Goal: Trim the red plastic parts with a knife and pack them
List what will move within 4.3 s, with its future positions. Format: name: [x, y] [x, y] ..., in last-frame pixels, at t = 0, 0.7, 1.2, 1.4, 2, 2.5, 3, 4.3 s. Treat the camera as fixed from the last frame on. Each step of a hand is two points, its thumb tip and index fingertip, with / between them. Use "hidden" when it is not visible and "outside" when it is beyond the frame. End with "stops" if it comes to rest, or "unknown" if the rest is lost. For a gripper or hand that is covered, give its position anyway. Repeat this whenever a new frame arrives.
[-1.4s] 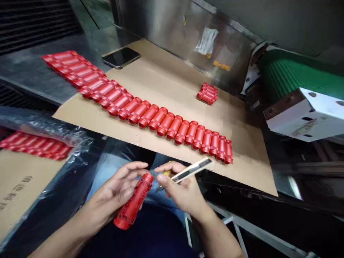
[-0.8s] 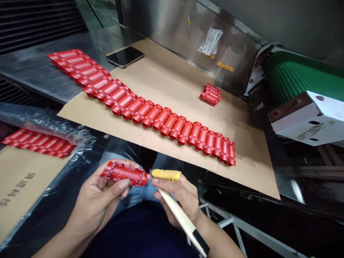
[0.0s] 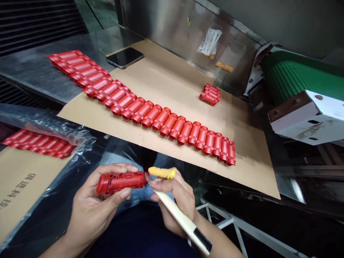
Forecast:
cream-handled trimming knife: [179, 215] [180, 214] [175, 223] [175, 222] [175, 222] [176, 224] [177, 226] [187, 207]
red plastic tube part: [122, 182] [124, 180] [123, 181] [127, 176] [128, 187] [128, 188] [127, 189] [134, 182]
left hand: [132, 185]/[122, 172] [134, 185]/[124, 170] [136, 187]/[126, 171] [135, 181]/[130, 169] [140, 186]/[136, 176] [137, 190]/[137, 177] [133, 187]/[135, 176] [132, 186]/[132, 161]
right hand: [154, 194]/[151, 188] [157, 194]/[152, 183] [152, 195]/[146, 187] [158, 187]/[152, 182] [149, 199]/[143, 190] [149, 199]/[143, 191] [152, 200]/[146, 194] [158, 197]/[156, 193]

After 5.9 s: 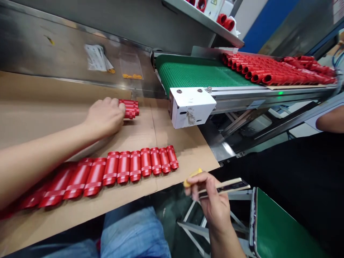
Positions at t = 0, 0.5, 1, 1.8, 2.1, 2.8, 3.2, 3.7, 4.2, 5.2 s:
cream-handled trimming knife: [225, 188] [124, 235] [109, 253] outside outside outside outside outside outside outside
red plastic tube part: [126, 114] outside outside outside outside outside outside outside outside outside
left hand: [123, 107]/[119, 112] outside outside outside outside outside outside outside outside outside
right hand: [205, 178]/[186, 180] outside outside outside outside outside outside outside outside outside

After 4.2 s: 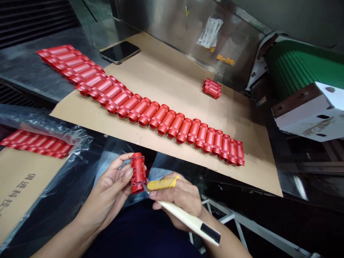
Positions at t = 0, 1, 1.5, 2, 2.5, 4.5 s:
cream-handled trimming knife: [184, 216] [189, 198] [173, 214] [175, 219] [176, 217] [181, 214]
red plastic tube part: [138, 173] [140, 171] [137, 177] [137, 179] [137, 179] [126, 183]
left hand: [136, 167]/[137, 155] [140, 169]/[137, 158] [141, 182]/[136, 177] [140, 183]/[134, 178] [142, 183]/[136, 178] [138, 182]/[132, 174]
right hand: [152, 208]/[147, 199] [159, 195]/[159, 190] [149, 191]/[145, 184] [153, 195]/[149, 189] [151, 196]/[148, 189] [152, 201]/[147, 192]

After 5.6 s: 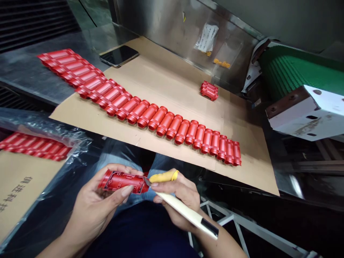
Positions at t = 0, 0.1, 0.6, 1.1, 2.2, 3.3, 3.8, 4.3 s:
cream-handled trimming knife: [183, 210] [184, 207] [183, 204] [186, 203] [168, 228] [167, 226] [169, 224] [184, 244]
red plastic tube part: [124, 183] [124, 183] [129, 179] [127, 177] [133, 174] hidden [136, 188] [136, 185]
left hand: [132, 186]/[127, 172] [133, 185]/[127, 172] [136, 183]/[125, 163] [127, 172]/[125, 150] [129, 168]/[132, 151] unknown
right hand: [154, 199]/[151, 190] [155, 196]/[152, 189] [154, 194]/[151, 188] [155, 203]/[154, 194] [136, 209]/[131, 208] [129, 221]/[119, 216] [135, 216]/[130, 211] outside

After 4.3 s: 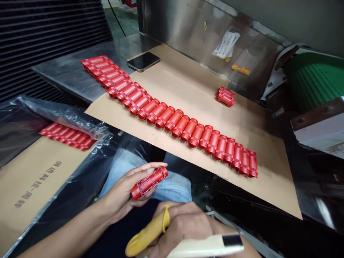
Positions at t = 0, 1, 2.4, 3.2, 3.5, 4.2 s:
cream-handled trimming knife: [196, 248] [189, 211] [193, 208] [198, 200] [196, 212] [188, 208]
red plastic tube part: [149, 182] [143, 170] [144, 174] [148, 175] [147, 175] [150, 182]
left hand: [157, 168]/[166, 167] [146, 169]/[140, 150] [144, 174]/[139, 153] [146, 173]/[146, 154] [146, 174]/[145, 153] [149, 183]/[148, 163]
right hand: outside/[145, 252] [165, 194]/[162, 185] [167, 195]/[165, 188] [172, 181]/[172, 177] [170, 197]/[166, 189] [163, 189]/[162, 180]

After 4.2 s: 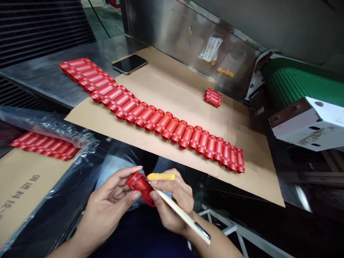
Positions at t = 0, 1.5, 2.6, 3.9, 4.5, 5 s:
cream-handled trimming knife: [179, 211] [174, 221] [188, 195] [194, 200] [174, 201] [200, 211]
right hand: [154, 194]/[151, 185] [150, 198]/[145, 190] [159, 186]/[155, 182] [165, 186]/[158, 184] [152, 182]/[151, 186] [164, 187]/[159, 181]

